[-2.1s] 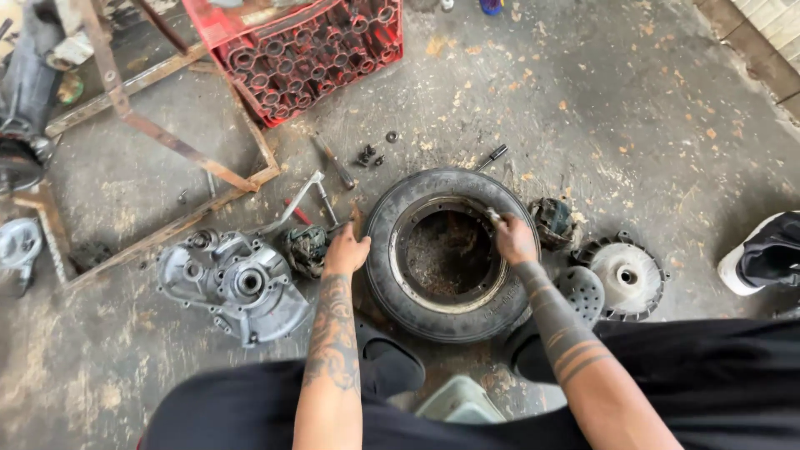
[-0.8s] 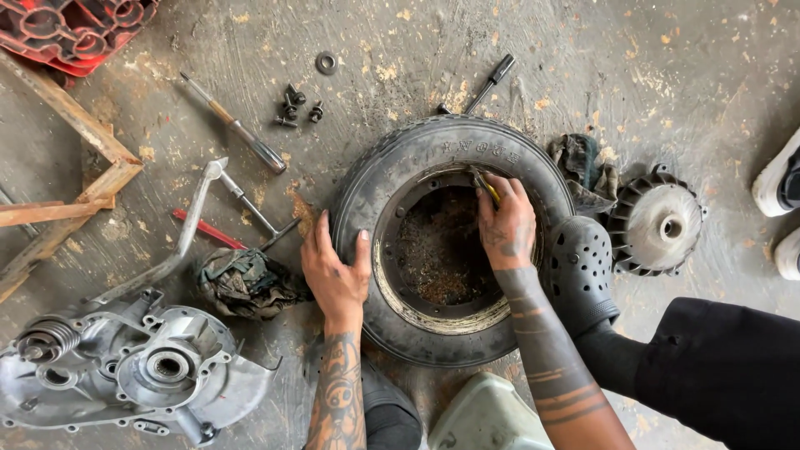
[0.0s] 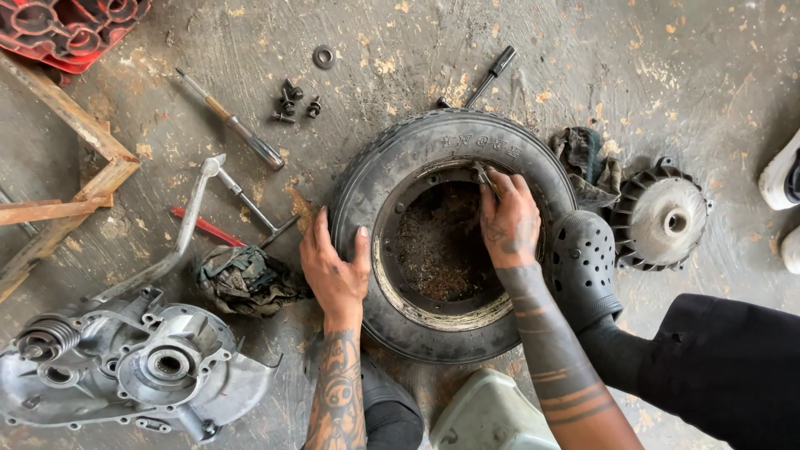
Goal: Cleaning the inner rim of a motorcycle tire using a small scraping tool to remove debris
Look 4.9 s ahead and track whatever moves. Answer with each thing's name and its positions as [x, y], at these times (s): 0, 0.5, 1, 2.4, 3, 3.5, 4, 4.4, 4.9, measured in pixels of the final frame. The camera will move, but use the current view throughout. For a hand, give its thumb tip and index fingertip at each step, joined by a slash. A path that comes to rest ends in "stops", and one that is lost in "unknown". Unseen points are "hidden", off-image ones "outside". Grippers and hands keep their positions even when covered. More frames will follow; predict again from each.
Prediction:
small yellow-handled scraping knife: [489, 185] [485, 191] [459, 192] [445, 209] [450, 199] [451, 197] [449, 192] [444, 200] [455, 203]
right hand: [479, 190]/[483, 175] [473, 194]/[478, 181] [444, 194]/[444, 179] [422, 203]/[421, 191] [429, 206]/[430, 196] [434, 200]/[438, 189] [435, 200]/[438, 189] [430, 204]/[435, 193] [438, 197]/[444, 190]

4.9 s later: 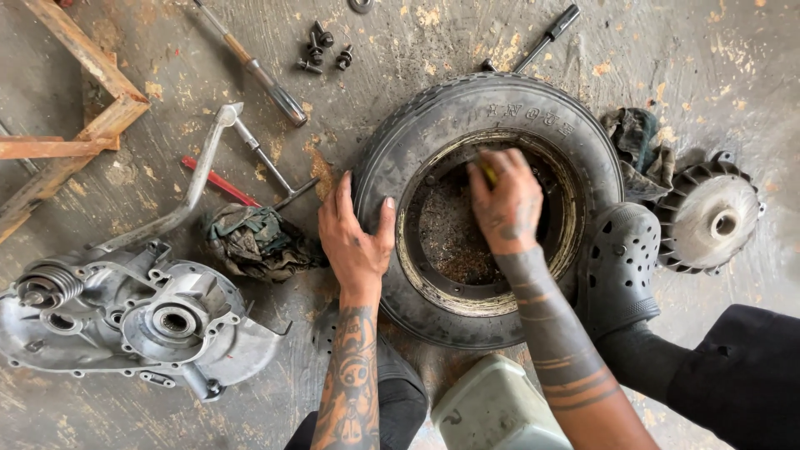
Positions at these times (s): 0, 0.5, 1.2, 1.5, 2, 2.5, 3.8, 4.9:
small yellow-handled scraping knife: [489, 174] [496, 168] [499, 176] [491, 175] [498, 177] [506, 174] [498, 164] [484, 170]
right hand: [471, 167]/[478, 159] [477, 161]/[484, 158] [487, 155]/[494, 153] [488, 157]/[492, 157] [490, 159]/[494, 158] [487, 157]/[493, 156] [471, 162]/[479, 154] [462, 166]/[475, 155]

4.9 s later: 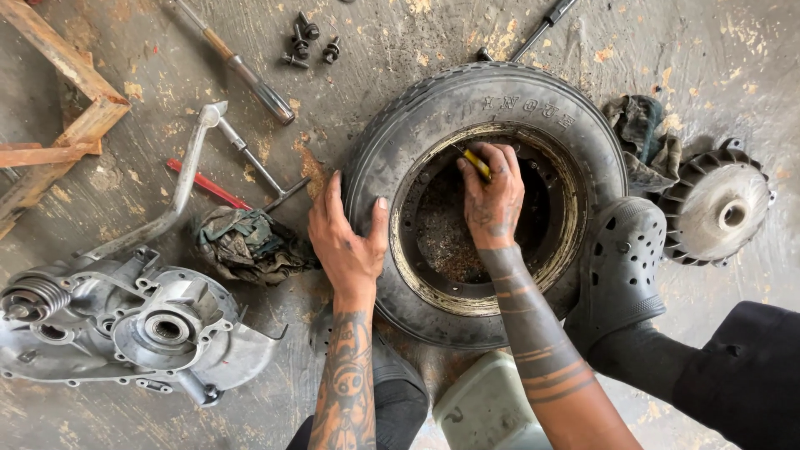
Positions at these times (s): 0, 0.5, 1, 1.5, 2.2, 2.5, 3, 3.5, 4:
small yellow-handled scraping knife: [478, 164] [475, 166] [462, 173] [449, 178] [456, 170] [443, 168] [451, 172] [450, 188] [443, 190]
right hand: [456, 159]/[468, 147] [454, 159]/[469, 148] [450, 165]/[463, 154] [432, 174]/[441, 161] [437, 183]/[442, 167] [431, 178]/[433, 161] [442, 172]/[437, 168] [436, 181]/[428, 176] [434, 185]/[427, 179]

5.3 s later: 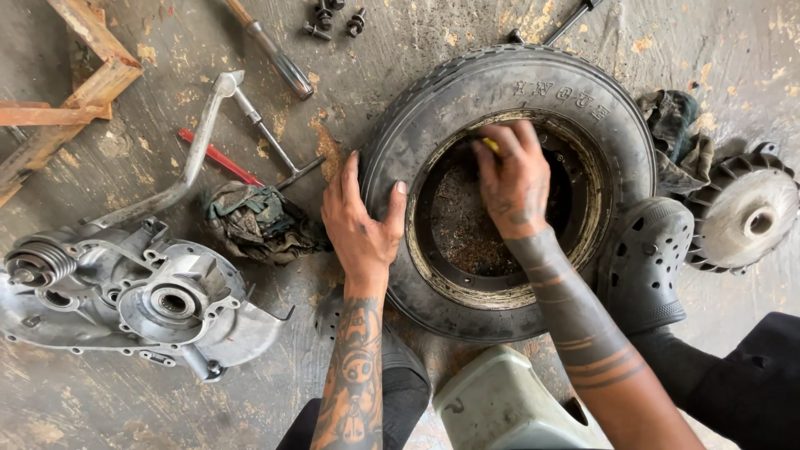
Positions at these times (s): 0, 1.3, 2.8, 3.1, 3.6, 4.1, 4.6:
small yellow-handled scraping knife: [490, 146] [485, 150] [483, 188] [490, 179] stops
right hand: [468, 149]/[472, 139] [474, 141]/[476, 134] [445, 173]/[441, 169] [443, 176]/[440, 167] [443, 178]/[438, 172] [444, 175]/[442, 168] [448, 188]/[442, 180]

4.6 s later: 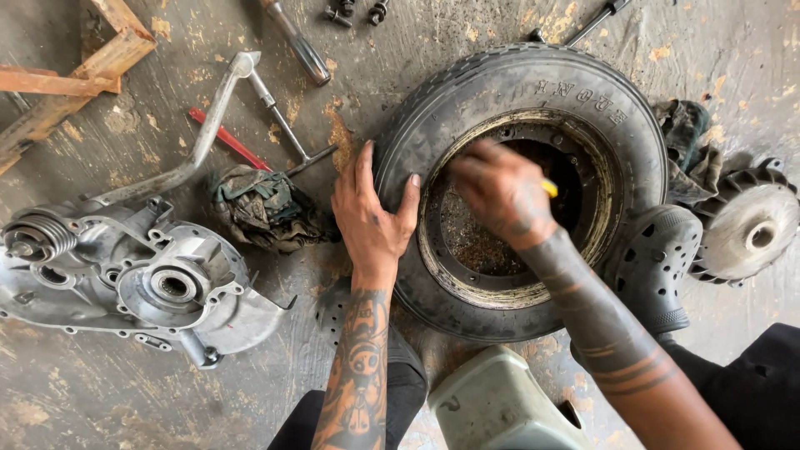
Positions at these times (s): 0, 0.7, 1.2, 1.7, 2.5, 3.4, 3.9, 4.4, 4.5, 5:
small yellow-handled scraping knife: [502, 176] [483, 176] [504, 175] [496, 179] [479, 189] [483, 183] [491, 191] [482, 204] [479, 178] [540, 156]
left hand: [418, 177]/[372, 140] [419, 175]/[371, 137] [418, 175]/[371, 136] [418, 173]/[370, 136] [393, 170]/[368, 137] [395, 169]/[369, 137] [398, 169]/[372, 137] stops
right hand: [458, 183]/[452, 175] [454, 176]/[453, 166] [450, 182]/[447, 172] [448, 189]/[442, 175] [435, 187]/[433, 176] [435, 195]/[431, 182] [438, 214]/[434, 206] [437, 210]/[433, 199] [453, 172]/[455, 162] [527, 161]/[528, 135]

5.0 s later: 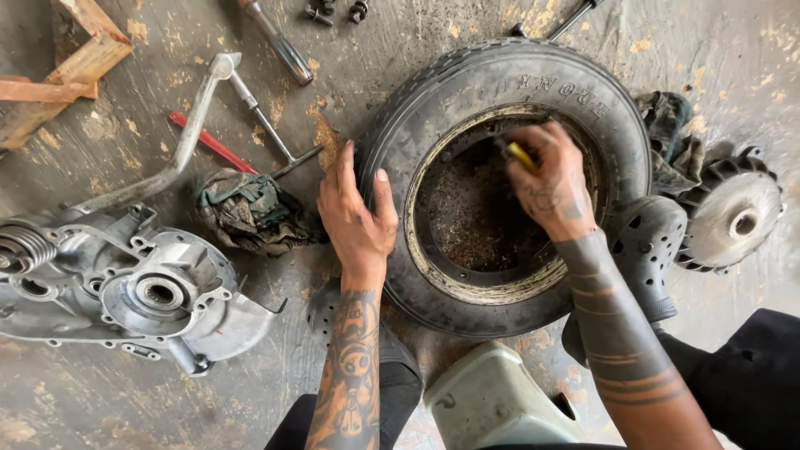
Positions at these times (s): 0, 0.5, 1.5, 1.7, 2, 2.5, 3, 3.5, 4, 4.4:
small yellow-handled scraping knife: [520, 155] [507, 148] [505, 154] [513, 152] [507, 152] [485, 161] [501, 151] [482, 160] [487, 156] [494, 151]
right hand: [507, 160]/[507, 135] [497, 152]/[493, 137] [496, 154]/[492, 138] [500, 152]/[495, 137] [484, 161]/[481, 147] [482, 163]/[476, 150] [481, 171]/[475, 152] [482, 167]/[473, 150] [479, 165]/[469, 149] [494, 150]/[488, 136]

